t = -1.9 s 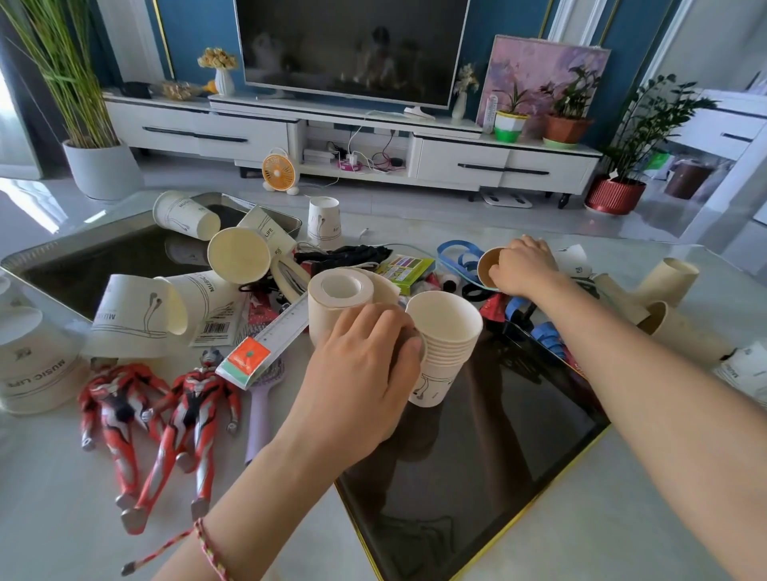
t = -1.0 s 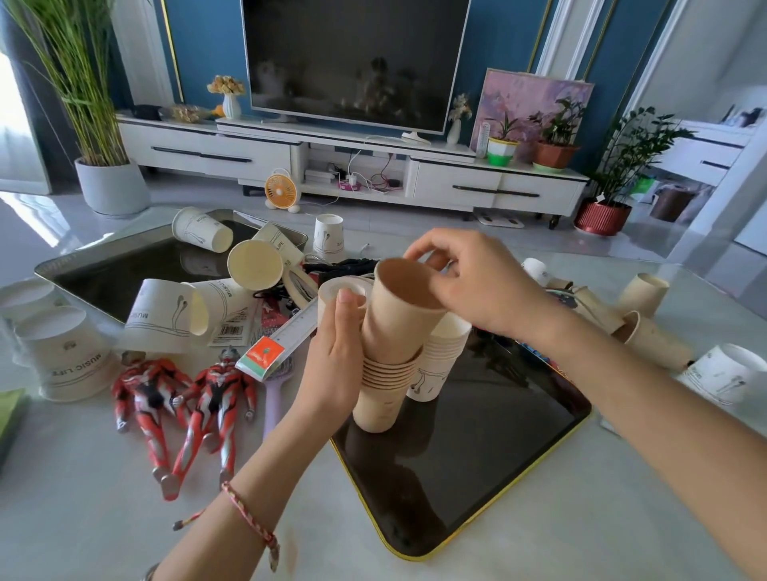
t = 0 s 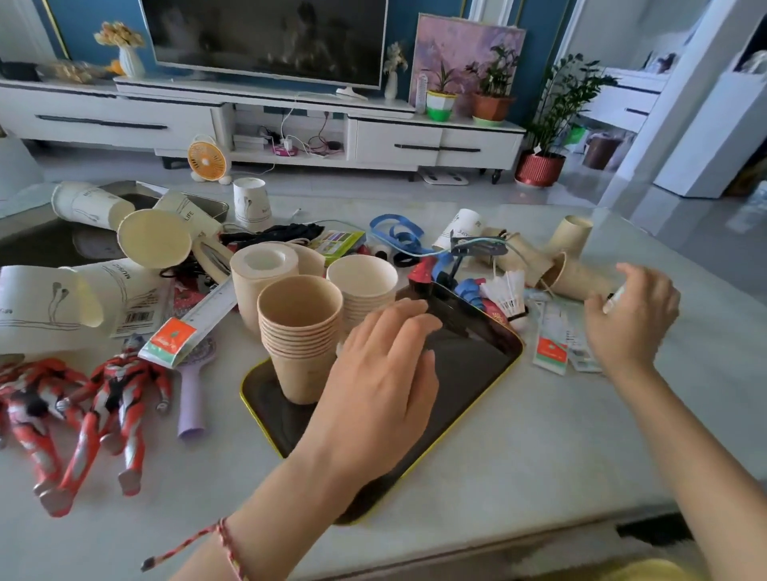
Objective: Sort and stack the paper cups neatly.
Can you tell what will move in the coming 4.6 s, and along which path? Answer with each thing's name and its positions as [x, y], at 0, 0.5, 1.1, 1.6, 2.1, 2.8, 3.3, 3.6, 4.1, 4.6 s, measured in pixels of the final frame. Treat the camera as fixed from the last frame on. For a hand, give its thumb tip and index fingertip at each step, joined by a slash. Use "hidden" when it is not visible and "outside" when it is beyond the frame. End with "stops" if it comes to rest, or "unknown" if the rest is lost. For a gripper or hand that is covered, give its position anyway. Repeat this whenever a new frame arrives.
white printed paper cup: [616, 300] [651, 305] [677, 225] [381, 223] [377, 243] [366, 282] stops
brown paper cup: [578, 279] [578, 279] [578, 279] [578, 279] [578, 279] [578, 279] [584, 280] [587, 285] [569, 203] [311, 249]
left hand: [428, 346]/[436, 324] [451, 383]/[461, 360] [500, 383]/[500, 339] [359, 231]/[370, 167] [403, 263]/[422, 211] [487, 214]/[478, 213] [576, 259]/[562, 264] [568, 263]/[560, 270] [538, 168]/[541, 183] [294, 188]/[294, 210]
right hand: [598, 298]/[616, 271] [621, 302]/[694, 292] [638, 214]/[684, 202] [452, 268]/[444, 261] [475, 289]/[465, 288] [540, 302]/[535, 296] [615, 300]/[626, 293] [633, 300]/[642, 284] [609, 300]/[619, 285] [470, 311]/[464, 296]

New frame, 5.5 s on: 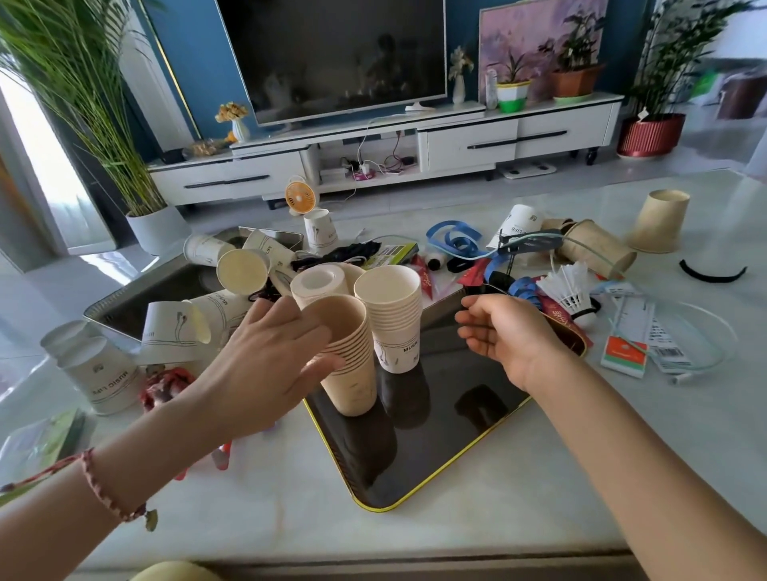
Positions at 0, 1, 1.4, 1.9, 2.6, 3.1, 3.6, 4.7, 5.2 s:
brown paper cup: [597, 249] [597, 249] [595, 254] [619, 231] [360, 228] [325, 319] hidden hidden [317, 318]
white printed paper cup: [518, 226] [518, 226] [518, 226] [518, 226] [518, 226] [518, 226] [518, 226] [518, 202] [435, 225]
left hand: [343, 348]/[311, 361] [514, 211]/[508, 212] [593, 215]/[593, 217] [608, 192]/[612, 196] [345, 197]/[364, 163] [329, 314]/[355, 294] [406, 229]/[419, 228] [539, 182]/[509, 166] [428, 254]/[413, 211]
right hand: [471, 311]/[457, 302] [559, 275]/[548, 263] [656, 258]/[651, 257] [684, 259]/[684, 252] [500, 267]/[494, 263] [472, 283]/[456, 273] [537, 283]/[526, 271] [602, 237]/[602, 233] [464, 195]/[455, 202]

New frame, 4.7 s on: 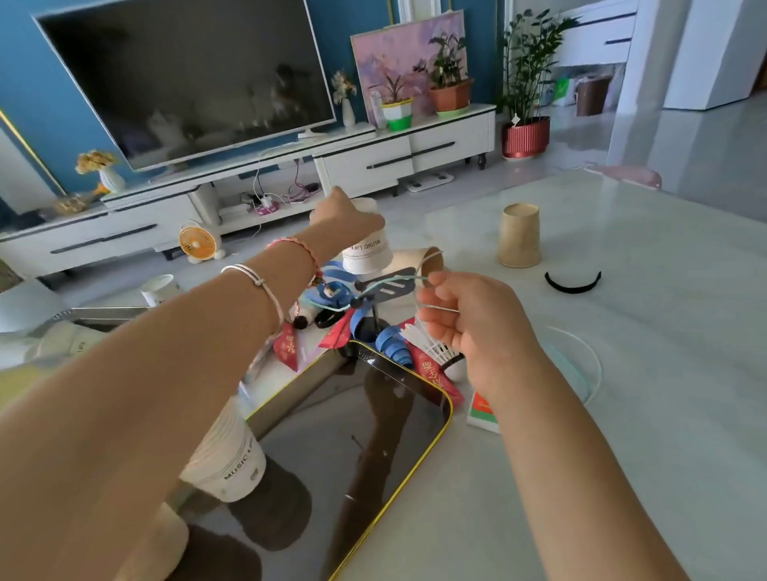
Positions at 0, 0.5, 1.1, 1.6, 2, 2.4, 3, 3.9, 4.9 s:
white printed paper cup: [364, 241] [191, 321] [146, 425] [155, 419] stops
brown paper cup: [415, 265] [415, 265] [415, 265] [415, 265] [411, 264] [410, 253] [120, 326] [48, 484] [48, 484]
left hand: [380, 217]/[349, 201] [191, 363]/[182, 297] [81, 414]/[122, 358] [314, 258]/[324, 261] [410, 247]/[398, 256] [397, 239]/[392, 241] [58, 286]/[78, 297] outside [544, 228]/[509, 196]
right hand: [431, 284]/[425, 283] [208, 282]/[200, 293] [126, 483]/[139, 444] [363, 340]/[365, 311] [402, 320]/[402, 297] [420, 313]/[420, 297] [324, 325]/[320, 310] [271, 370]/[270, 358] [564, 292]/[555, 282]

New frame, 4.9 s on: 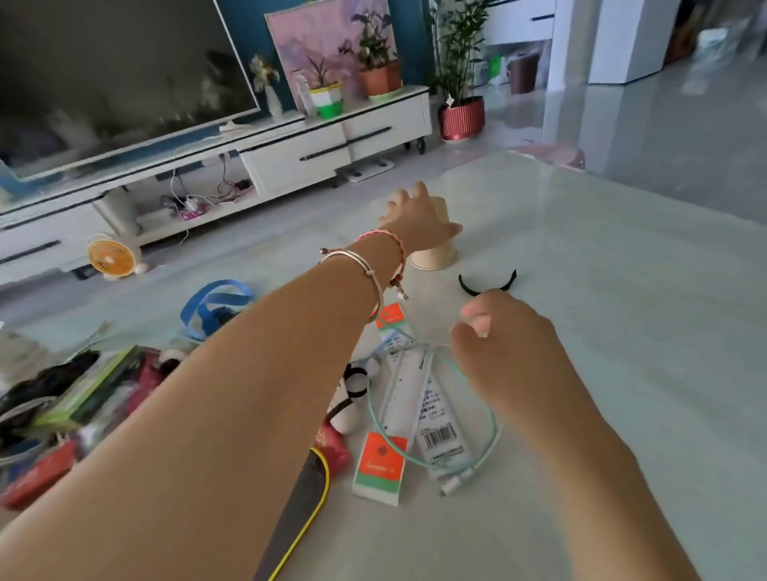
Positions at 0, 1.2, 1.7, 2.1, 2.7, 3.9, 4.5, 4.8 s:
brown paper cup: [433, 236] outside outside outside stops
left hand: [458, 226]/[421, 192] outside outside outside outside outside outside unknown
right hand: [465, 312]/[459, 296] outside unknown

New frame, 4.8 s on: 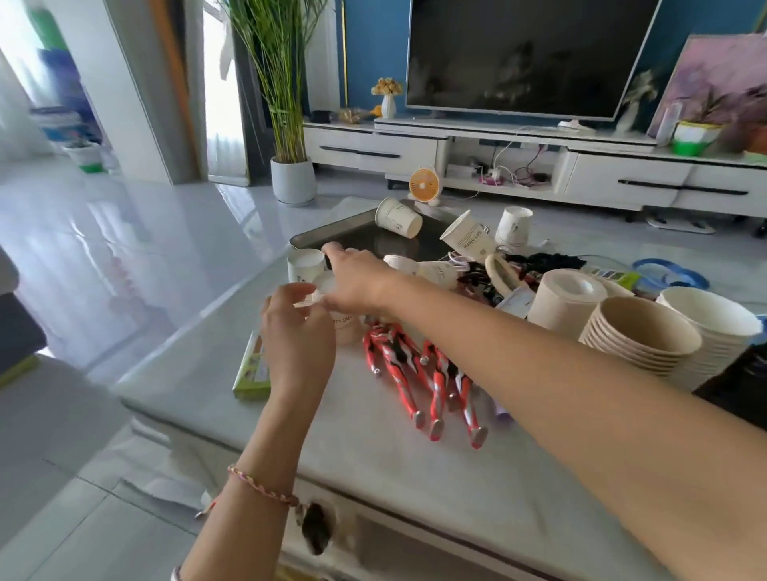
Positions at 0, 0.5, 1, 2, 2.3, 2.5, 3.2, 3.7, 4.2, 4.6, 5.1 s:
white printed paper cup: [339, 311] [329, 306] [391, 237] [748, 301] outside outside hidden hidden hidden hidden hidden
white printed paper cup: [307, 267] [307, 267] [307, 267] [307, 267] [307, 267] [307, 267] [304, 285] [298, 290] [303, 247] [484, 212] [731, 258]
left hand: [308, 304]/[309, 280] [303, 302]/[294, 283] [369, 241]/[378, 248] [499, 287]/[494, 262] [463, 288]/[466, 266] [400, 303]/[412, 274] [281, 310]/[282, 293] [283, 305]/[275, 296] [303, 259]/[306, 244] [418, 251]/[396, 221] [495, 287]/[493, 266]
right hand: [310, 300]/[325, 249] [310, 288]/[322, 256] [397, 233]/[402, 186] [723, 279]/[714, 292] [700, 261]/[695, 263] [583, 232]/[572, 233] [290, 267]/[287, 237] [280, 272]/[279, 253] [327, 240]/[306, 187] [490, 223]/[493, 215] [746, 255]/[742, 258]

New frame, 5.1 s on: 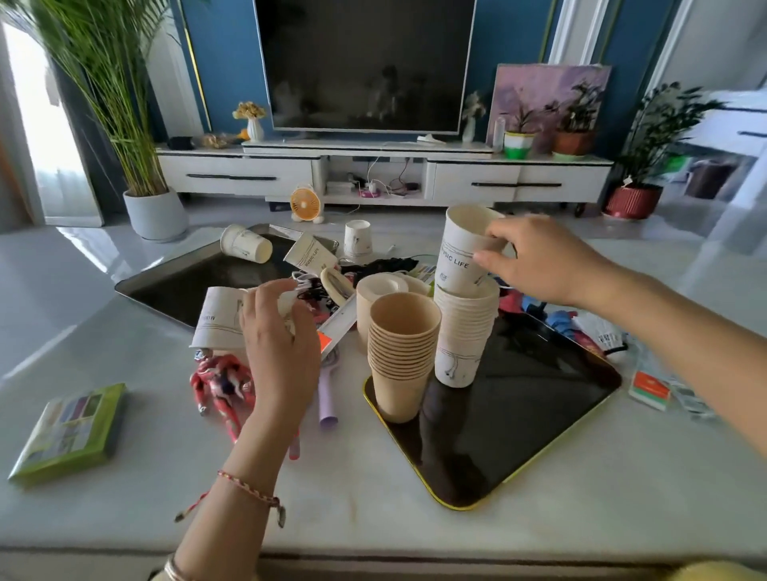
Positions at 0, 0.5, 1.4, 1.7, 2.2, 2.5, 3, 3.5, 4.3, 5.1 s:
white printed paper cup: [467, 249] [468, 299] hidden hidden [448, 289] hidden hidden hidden hidden hidden
white printed paper cup: [221, 319] [221, 319] [230, 314] [210, 315] [252, 274] [351, 238] [468, 278] [453, 287] hidden hidden
white printed paper cup: [265, 304] [265, 304] [265, 304] [265, 304] [265, 304] [265, 304] [265, 304] [271, 307] [272, 284] [473, 251]
left hand: [295, 303]/[293, 283] [309, 311]/[306, 292] [250, 331]/[202, 323] [235, 335]/[189, 328] [286, 310]/[229, 250] [323, 284]/[274, 234] [353, 307]/[348, 282] [279, 317]/[252, 294] [270, 283]/[266, 260] [430, 325]/[407, 266]
right hand: [472, 246]/[477, 248] [457, 319]/[488, 328] [317, 261]/[317, 265] [317, 257]/[316, 263] [309, 265]/[235, 220] [351, 269]/[359, 188] [440, 295]/[488, 233] [423, 255]/[423, 216] [380, 245]/[361, 203] [449, 262]/[484, 220]

